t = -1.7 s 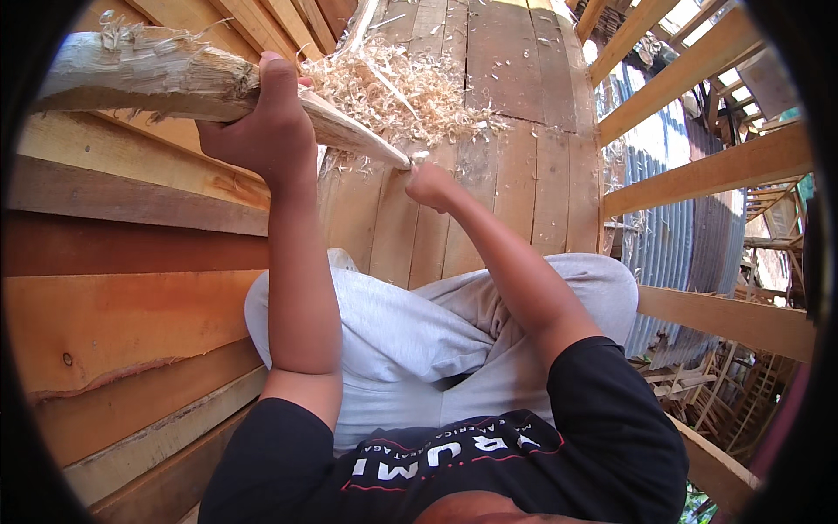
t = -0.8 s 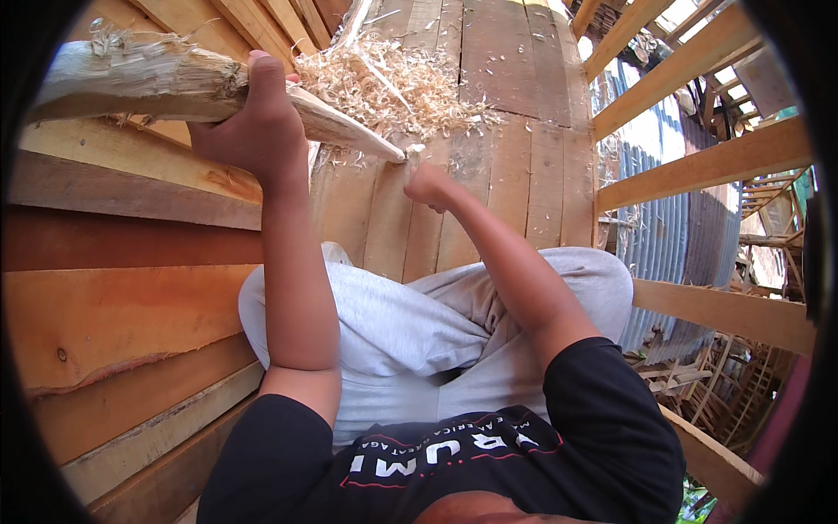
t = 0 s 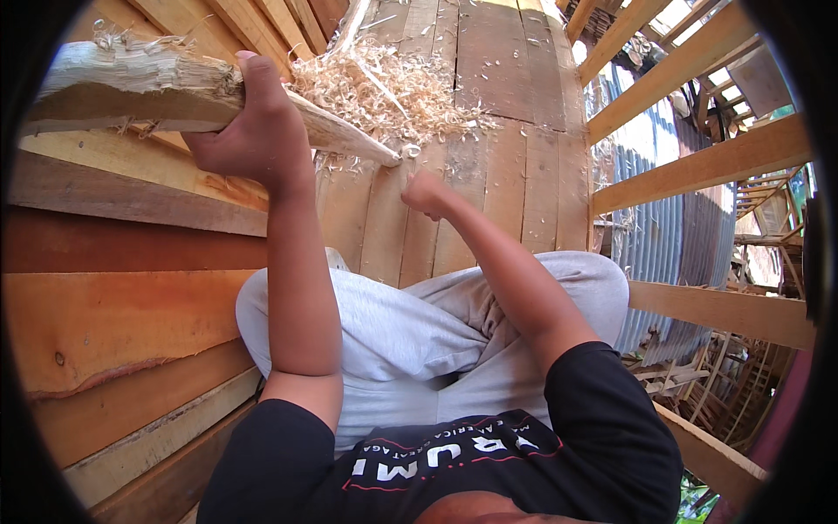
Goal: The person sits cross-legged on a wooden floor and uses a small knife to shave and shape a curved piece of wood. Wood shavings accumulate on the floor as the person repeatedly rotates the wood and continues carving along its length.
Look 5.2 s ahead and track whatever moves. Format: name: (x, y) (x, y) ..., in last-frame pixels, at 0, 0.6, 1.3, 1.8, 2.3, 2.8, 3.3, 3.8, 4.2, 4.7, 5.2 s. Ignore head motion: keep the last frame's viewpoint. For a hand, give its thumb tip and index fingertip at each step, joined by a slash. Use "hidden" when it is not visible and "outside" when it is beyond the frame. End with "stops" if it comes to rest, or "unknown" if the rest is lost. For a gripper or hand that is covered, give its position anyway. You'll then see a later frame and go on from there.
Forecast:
curved piece of wood: (225, 94) (211, 108) (193, 132) (191, 118) (179, 132) (199, 128) (218, 112) (213, 114) (208, 118) (214, 112) (210, 119)
small knife: (405, 173) (410, 179) (407, 168) (406, 170) (404, 154) (380, 150) (351, 138) (385, 147) (388, 150) (388, 154) (385, 159)
left hand: (249, 55)/(219, 61) (244, 70)/(210, 77) (212, 93)/(196, 98) (222, 77)/(182, 89) (226, 99)/(198, 87) (260, 102)/(237, 86) (272, 99)/(247, 70) (247, 110)/(226, 81) (242, 114)/(223, 84) (254, 112)/(237, 78) (249, 116)/(234, 80)
right hand: (406, 185)/(417, 200) (415, 195)/(427, 205) (412, 195)/(424, 200) (416, 185)/(427, 197) (404, 175)/(411, 183) (401, 156)/(397, 188) (389, 160)/(387, 177) (400, 162)/(402, 178) (399, 160)/(398, 182) (406, 165)/(409, 186) (401, 161)/(406, 176)

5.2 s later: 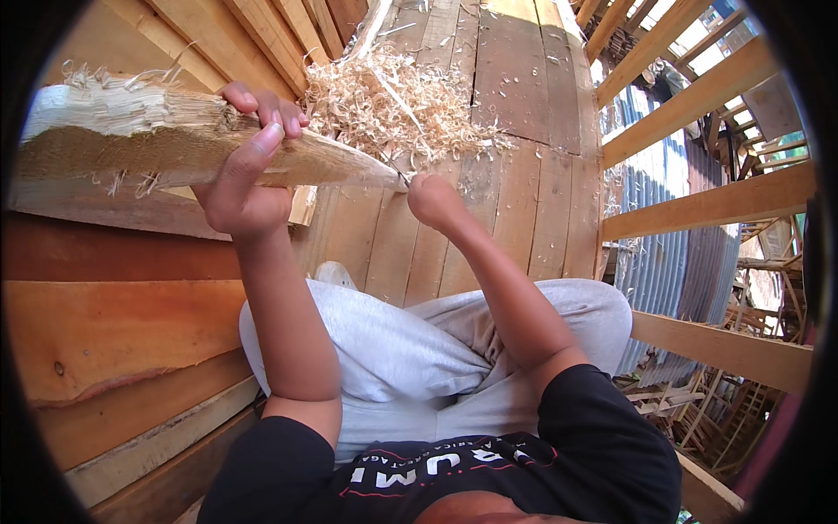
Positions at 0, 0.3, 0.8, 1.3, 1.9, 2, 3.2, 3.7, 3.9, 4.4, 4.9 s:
curved piece of wood: (220, 138) (221, 133) (210, 138) (195, 147) (199, 135) (200, 136) (181, 160) (203, 134) (208, 137) (201, 152) (196, 157)
small knife: (399, 176) (415, 178) (412, 182) (384, 172) (412, 175) (411, 176) (394, 175) (382, 142) (399, 161) (388, 168) (376, 151)
left hand: (262, 137)/(247, 95) (266, 132)/(249, 91) (245, 135)/(230, 97) (232, 135)/(215, 105) (243, 125)/(230, 95) (244, 128)/(232, 97) (229, 138)/(202, 122) (269, 120)/(229, 96) (266, 126)/(235, 100) (251, 137)/(225, 114) (244, 140)/(221, 114)
right hand: (416, 179)/(420, 194) (426, 187)/(428, 196) (417, 187)/(422, 199) (400, 185)/(411, 201) (426, 189)/(436, 203) (427, 192)/(436, 208) (404, 183)/(412, 198) (399, 172)/(405, 194) (409, 176)/(418, 202) (399, 180)/(406, 201) (398, 178)/(407, 199)

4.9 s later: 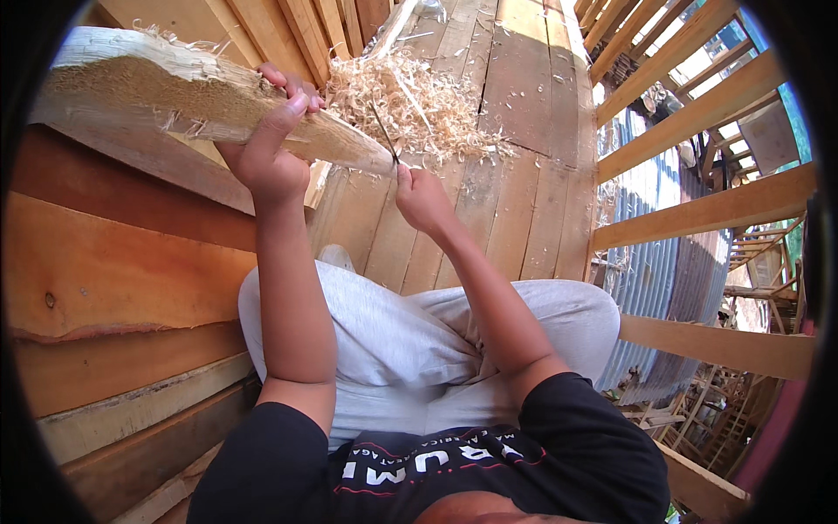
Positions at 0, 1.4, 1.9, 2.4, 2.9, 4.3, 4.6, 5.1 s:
curved piece of wood: (242, 107) (248, 86) (281, 73) (294, 65) (266, 86) (201, 115) (223, 106) (236, 103)
small knife: (389, 144) (416, 174) (423, 180) (423, 177) (421, 175) (496, 210) (483, 204) (462, 201)
left hand: (292, 100)/(273, 74) (292, 78)/(272, 57) (331, 66)/(318, 52) (345, 65)/(335, 52) (320, 80)/(305, 66) (248, 100)/(220, 70) (272, 98)/(236, 58) (288, 97)/(266, 64)
right hand: (408, 172)/(413, 193) (422, 183)/(431, 197) (429, 190)/(437, 208) (432, 199)/(436, 213) (427, 191)/(436, 201) (515, 207)/(519, 197) (503, 206)/(506, 195) (484, 206)/(486, 196)

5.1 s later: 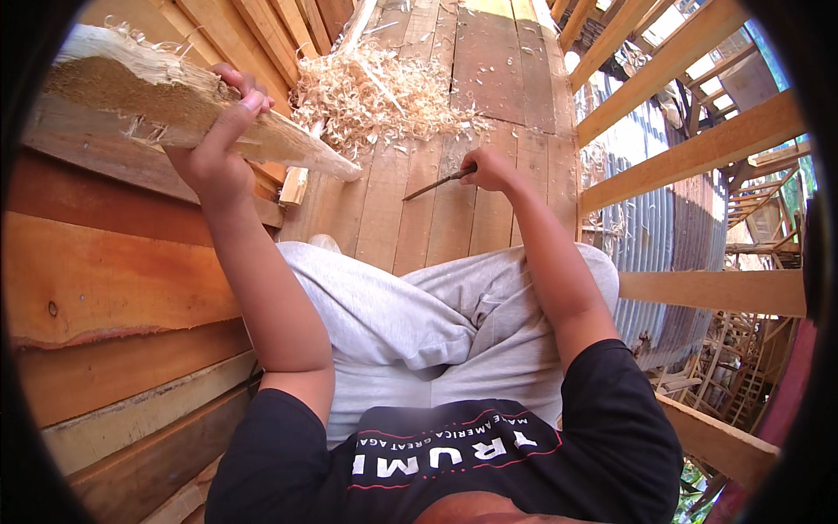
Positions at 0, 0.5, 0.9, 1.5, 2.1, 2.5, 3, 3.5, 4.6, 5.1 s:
curved piece of wood: (203, 107) (126, 179) (122, 178) (233, 97) (233, 86) (239, 67) (204, 42) (237, 86) (310, 134) (323, 55)
small knife: (443, 181) (398, 172) (399, 158) (404, 145) (376, 132) (366, 118) (411, 137) (455, 131) (427, 105) (450, 110)
left hand: (248, 95)/(226, 70) (152, 155)/(136, 130) (155, 148)/(139, 126) (271, 89)/(266, 66) (268, 90)/(263, 69) (290, 75)/(287, 53) outside (293, 50)/(290, 48) (305, 100)/(293, 111) (347, 17)/(328, 33)
right hand: (465, 182)/(466, 172) (426, 183)/(426, 176) (415, 173)/(424, 173) (420, 155)/(421, 184) (409, 140)/(408, 168) (406, 133)/(403, 163) (422, 129)/(419, 165) (471, 135)/(460, 162) (460, 125)/(446, 144) (473, 132)/(461, 147)

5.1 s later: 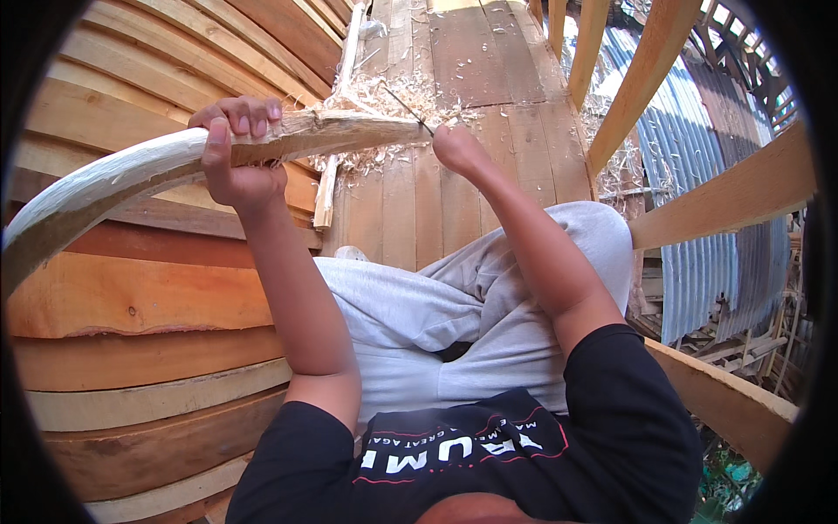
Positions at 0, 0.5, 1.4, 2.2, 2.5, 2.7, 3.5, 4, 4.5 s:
curved piece of wood: (223, 148) (219, 142) (199, 153) (206, 150) (200, 163) (220, 140) (215, 65) (193, 120) (193, 169)
small knife: (414, 115) (438, 123) (370, 120) (375, 115) (374, 126) (389, 102) (413, 109) (410, 138) (404, 116)
left hand: (219, 129)/(225, 134) (226, 127)/(232, 121) (204, 143)/(208, 143) (214, 135)/(217, 134) (222, 139)/(221, 136) (252, 124)/(246, 114) (282, 59)/(274, 53) (228, 102)/(231, 97) (227, 150)/(227, 143)
right hand: (437, 127)/(440, 144) (450, 135)/(456, 149) (404, 127)/(414, 146) (412, 123)/(420, 139) (403, 127)/(412, 143) (419, 117)/(424, 132) (429, 122)/(429, 150) (409, 138)/(421, 164) (417, 129)/(433, 150)

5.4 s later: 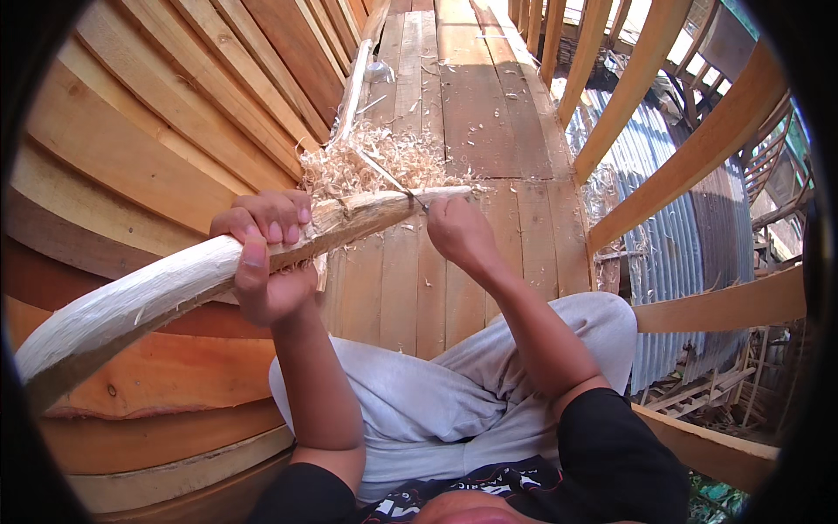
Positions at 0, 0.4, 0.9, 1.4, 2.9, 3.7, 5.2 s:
curved piece of wood: (255, 252) (277, 267) (268, 254) (269, 253) (252, 246) (268, 250) (271, 262)
small knife: (403, 190) (392, 206) (379, 205) (403, 191) (389, 208) (457, 195) (413, 206)
left hand: (260, 252)/(255, 240) (264, 273)/(262, 269) (243, 273)/(244, 267) (241, 272)/(245, 264) (196, 239)/(211, 246) (227, 238)/(232, 243) (240, 268)/(235, 259)
right hand: (439, 210)/(446, 221) (439, 204)/(443, 229) (429, 208)/(437, 238) (440, 200)/(445, 228) (430, 206)/(433, 234) (472, 205)/(474, 219) (445, 210)/(449, 229)

